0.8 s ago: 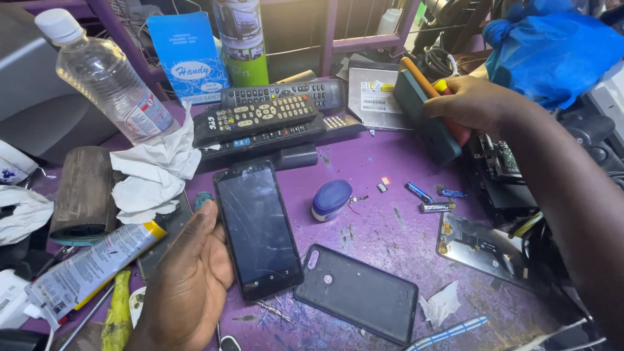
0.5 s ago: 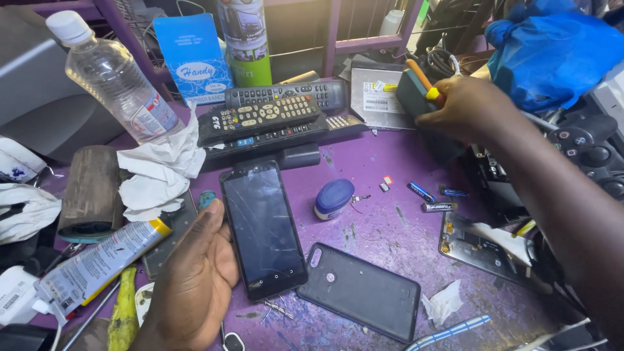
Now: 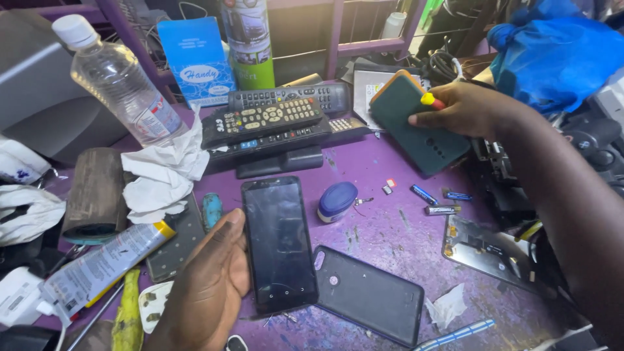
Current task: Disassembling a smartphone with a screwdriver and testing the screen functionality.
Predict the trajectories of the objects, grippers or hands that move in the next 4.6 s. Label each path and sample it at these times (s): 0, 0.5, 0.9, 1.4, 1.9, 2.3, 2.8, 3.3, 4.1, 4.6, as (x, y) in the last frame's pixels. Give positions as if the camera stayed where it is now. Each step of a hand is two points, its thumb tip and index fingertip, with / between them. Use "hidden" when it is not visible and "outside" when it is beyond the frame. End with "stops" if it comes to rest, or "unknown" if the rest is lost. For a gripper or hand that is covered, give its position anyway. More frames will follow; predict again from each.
black smartphone with cracked screen: (279, 244) (285, 255) (290, 259) (293, 264) (284, 262) (277, 266) (272, 265) (274, 266) (352, 280) (359, 276)
smartphone in green case: (419, 125) (414, 136) (411, 137) (414, 124) (390, 162) (389, 161) (397, 150) (417, 118) (403, 128) (403, 130)
orange smartphone: (408, 86) (408, 98) (403, 110) stops
red screwdriver with yellow cap: (432, 101) (426, 108) (412, 129) (420, 114) (394, 156) (398, 163) (416, 144) (457, 105) (438, 115) (437, 117)
left hand: (236, 218)/(276, 208) (247, 220)/(287, 216) (255, 227)/(271, 221) (257, 229)/(265, 220) (264, 228)/(256, 222) (287, 250)/(283, 224) (290, 255)/(279, 220) (295, 259)/(280, 220) (371, 318)/(355, 223) (383, 308)/(362, 221)
right hand: (413, 122)/(409, 119) (408, 134)/(422, 95) (400, 149)/(418, 102) (397, 143)/(413, 86) (378, 185)/(377, 127) (380, 190)/(383, 136) (396, 175)/(392, 116) (442, 109)/(393, 109) (422, 122)/(395, 118) (419, 122)/(398, 125)

